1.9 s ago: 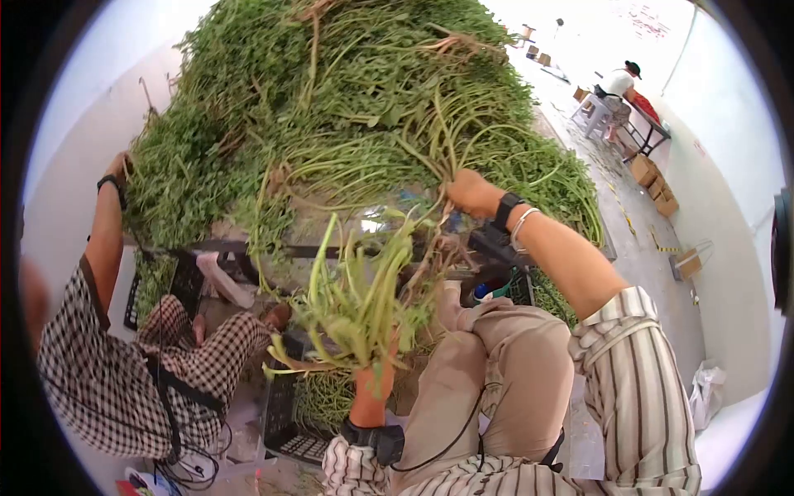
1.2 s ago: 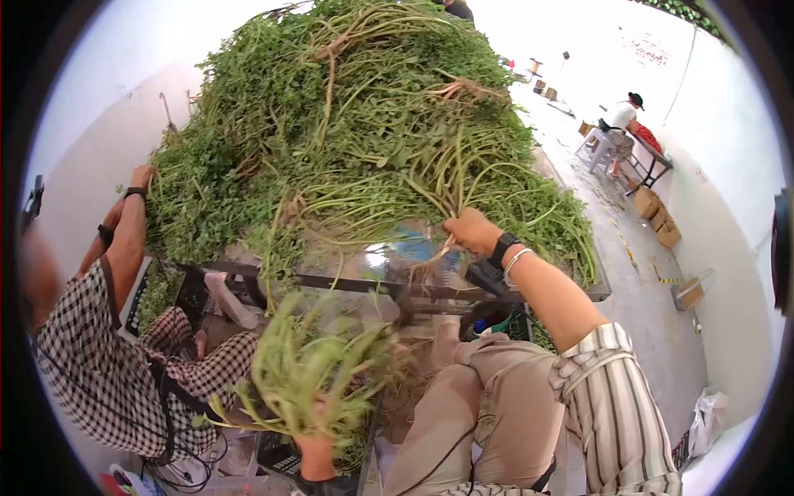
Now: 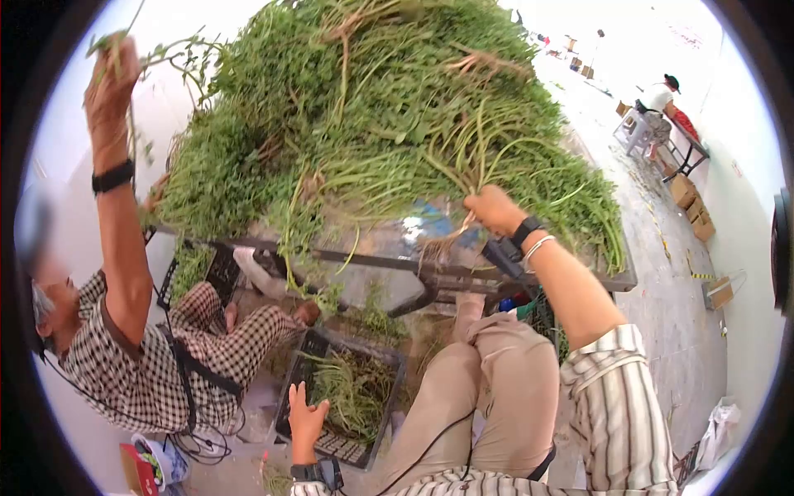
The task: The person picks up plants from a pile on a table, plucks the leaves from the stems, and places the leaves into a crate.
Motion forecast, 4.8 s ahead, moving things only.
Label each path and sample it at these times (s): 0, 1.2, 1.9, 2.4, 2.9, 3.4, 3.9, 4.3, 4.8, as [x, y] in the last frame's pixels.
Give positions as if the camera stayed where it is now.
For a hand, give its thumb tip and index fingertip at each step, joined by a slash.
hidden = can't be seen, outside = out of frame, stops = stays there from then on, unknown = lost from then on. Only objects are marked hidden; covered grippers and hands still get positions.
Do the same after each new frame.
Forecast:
leafy green sprig: hidden hidden [576, 225] [591, 193] [546, 218] [537, 210] [512, 210] [513, 208] [544, 206]
left hand: [326, 403]/[301, 382] [465, 304]/[459, 262] [574, 262]/[580, 247] [571, 236]/[574, 220] [560, 236]/[559, 233] [553, 236]/[552, 233] [545, 231]/[539, 220] [542, 231]/[545, 227] [555, 236]/[555, 234]
right hand: [465, 200]/[479, 215] [582, 226]/[576, 231] [570, 254]/[580, 256] [605, 201]/[602, 208] [571, 250]/[567, 258] [558, 215]/[552, 204] [570, 200]/[568, 196] [574, 190]/[568, 192] [584, 214]/[580, 210]

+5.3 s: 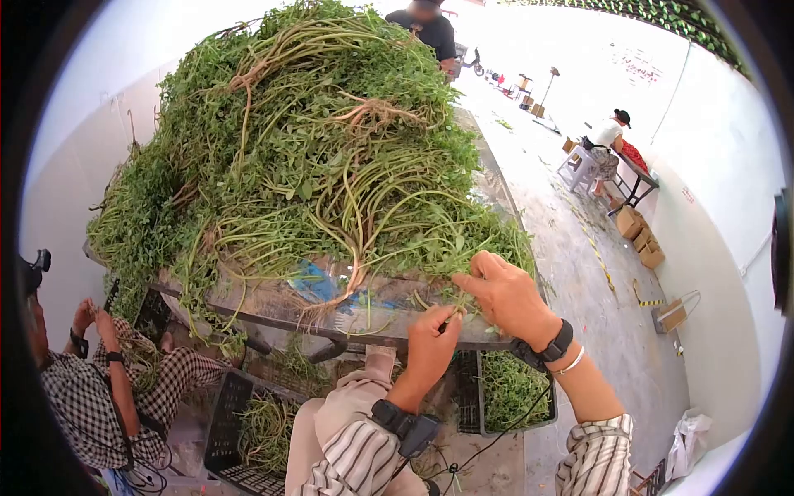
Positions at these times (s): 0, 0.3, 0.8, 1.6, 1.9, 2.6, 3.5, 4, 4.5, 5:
leafy green sprig: [457, 283] [466, 296] [468, 286] [425, 294] [429, 294] hidden hidden hidden hidden hidden
leafy green sprig: hidden hidden hidden hidden [519, 289] [508, 271] [461, 280] [465, 283] stops
left hand: [457, 317]/[461, 312] [458, 318]/[462, 312] [461, 306]/[462, 301] [441, 299]/[441, 311] [446, 298]/[446, 311] [477, 312]/[479, 310] [471, 319]/[478, 314] [475, 320]/[473, 311] [466, 318]/[474, 319] [465, 324]/[476, 326]
right hand: [480, 294]/[461, 279] [484, 296]/[472, 284] [482, 277]/[482, 279] [579, 330]/[579, 322] [528, 311]/[534, 310] [512, 305]/[505, 314] [474, 322]/[466, 326] [480, 311]/[479, 301] [488, 304]/[486, 303] [502, 290]/[496, 287]

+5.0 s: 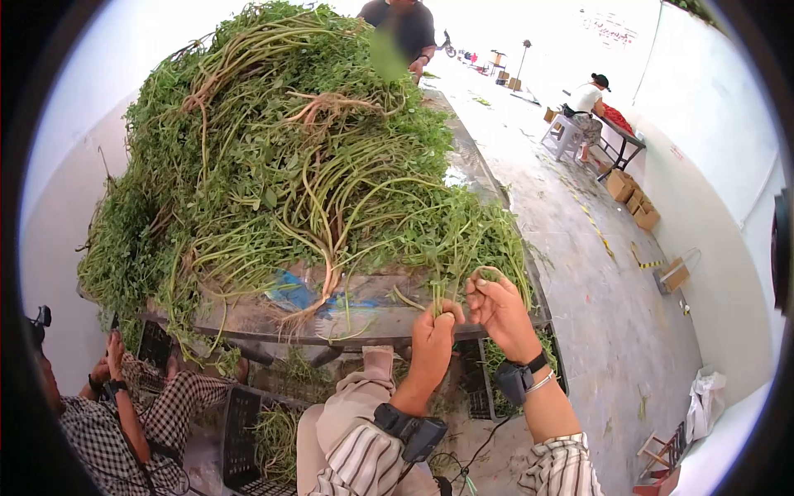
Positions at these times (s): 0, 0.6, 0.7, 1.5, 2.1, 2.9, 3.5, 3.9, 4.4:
leafy green sprig: [447, 273] [490, 280] [501, 290] [531, 354] hidden hidden hidden hidden hidden
left hand: [448, 316]/[460, 317] [462, 312]/[466, 309] [467, 315]/[470, 311] [518, 376]/[518, 372] [494, 405]/[493, 396] [506, 404]/[502, 395] [513, 388]/[508, 382] stops
right hand: [484, 275]/[478, 273] [485, 285]/[484, 285] [494, 299]/[492, 299] [545, 357]/[541, 349] [567, 318]/[562, 316] [467, 281]/[453, 265] [578, 326]/[574, 318] [518, 297]/[513, 293] [486, 299]/[490, 296]

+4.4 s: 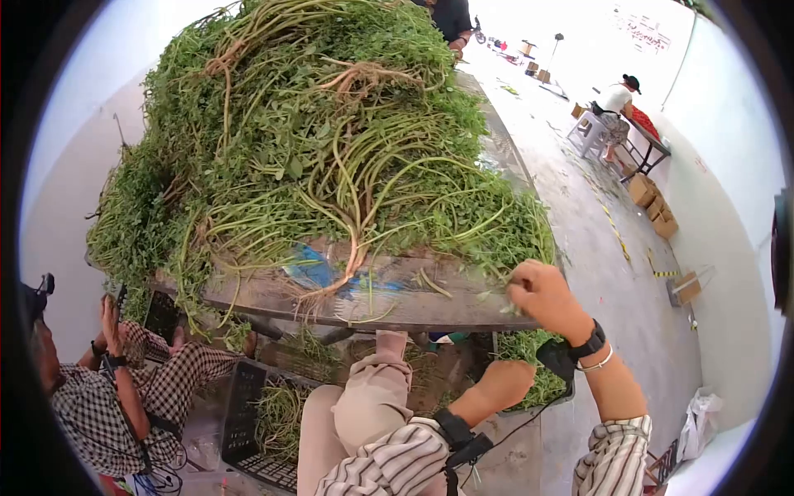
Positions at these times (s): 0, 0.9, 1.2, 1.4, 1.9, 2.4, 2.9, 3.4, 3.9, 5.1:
leafy green stalk: hidden [539, 269] [537, 269] [532, 265] [504, 247] [480, 263] [497, 274] [478, 280] [466, 283] hidden
thin leafy stem: hidden hidden hidden hidden hidden hidden hidden hidden [539, 270] [495, 264]
left hand: [529, 383]/[523, 378] [527, 332]/[534, 317] [522, 328]/[528, 314] [517, 326]/[522, 313] [508, 300]/[508, 286] [486, 290]/[498, 291] [495, 297]/[501, 304] [487, 293]/[496, 300] [475, 290]/[484, 298] [484, 293]/[484, 297]
right hand: [516, 291]/[520, 289] [548, 295]/[553, 293] [537, 297]/[547, 298] [534, 296]/[542, 295] [517, 292]/[518, 285] [519, 295]/[512, 290] [507, 281]/[494, 267] [582, 220]/[574, 214] [554, 291]/[548, 290] [511, 289]/[505, 272]

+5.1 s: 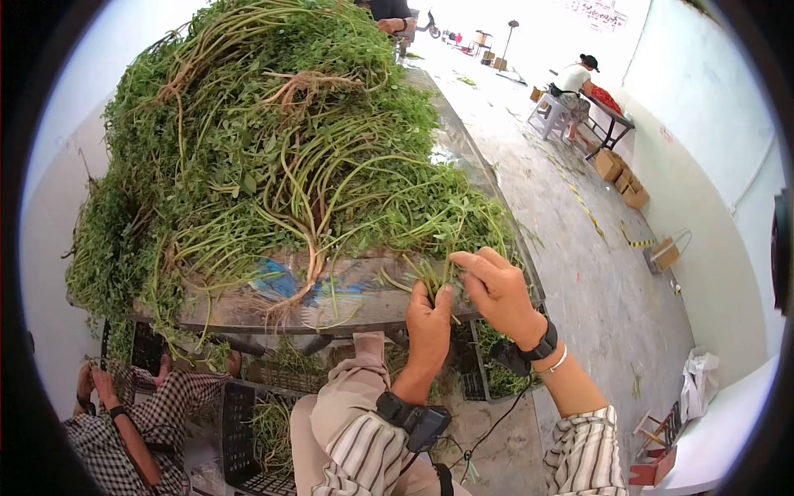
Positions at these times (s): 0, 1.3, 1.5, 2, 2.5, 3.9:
thin leafy stem: [452, 254] [447, 246] [462, 245] [537, 286] [526, 337] hidden
left hand: [445, 285]/[446, 289] [448, 287]/[445, 301] [450, 287]/[447, 301] [494, 320]/[492, 320] [499, 349]/[487, 348] [436, 352]/[439, 321]
right hand: [469, 278]/[461, 262] [473, 222]/[460, 207] [485, 222]/[478, 210] [591, 255]/[582, 260] [561, 316]/[554, 318] [552, 304]/[544, 297]

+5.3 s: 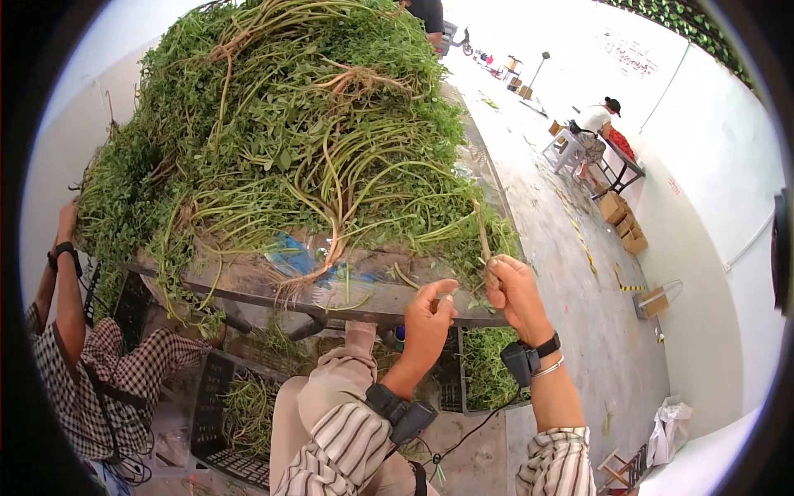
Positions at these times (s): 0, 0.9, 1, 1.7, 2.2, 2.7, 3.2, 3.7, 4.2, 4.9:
bare brownish stem piece: [484, 236] [258, 261] [239, 345] hidden hidden hidden hidden hidden hidden hidden
long leafy sprig: hidden hidden hidden hidden hidden hidden hidden [518, 276] [522, 255] [432, 252]
left hand: [448, 299]/[454, 285] [461, 316]/[468, 308] [464, 317]/[471, 308] [458, 304]/[466, 295] [451, 293]/[443, 263] [465, 307]/[464, 298] [482, 322]/[484, 316] [484, 342]/[480, 341] [481, 323]/[481, 318] [449, 291]/[452, 296]
right hand: [492, 261]/[492, 272] [382, 258]/[376, 256] [389, 251]/[381, 244] [442, 228]/[437, 224] [515, 233]/[508, 249] [502, 282]/[499, 280] [503, 320]/[500, 316] [539, 310]/[539, 304] [533, 277]/[529, 284] [494, 307]/[510, 283]

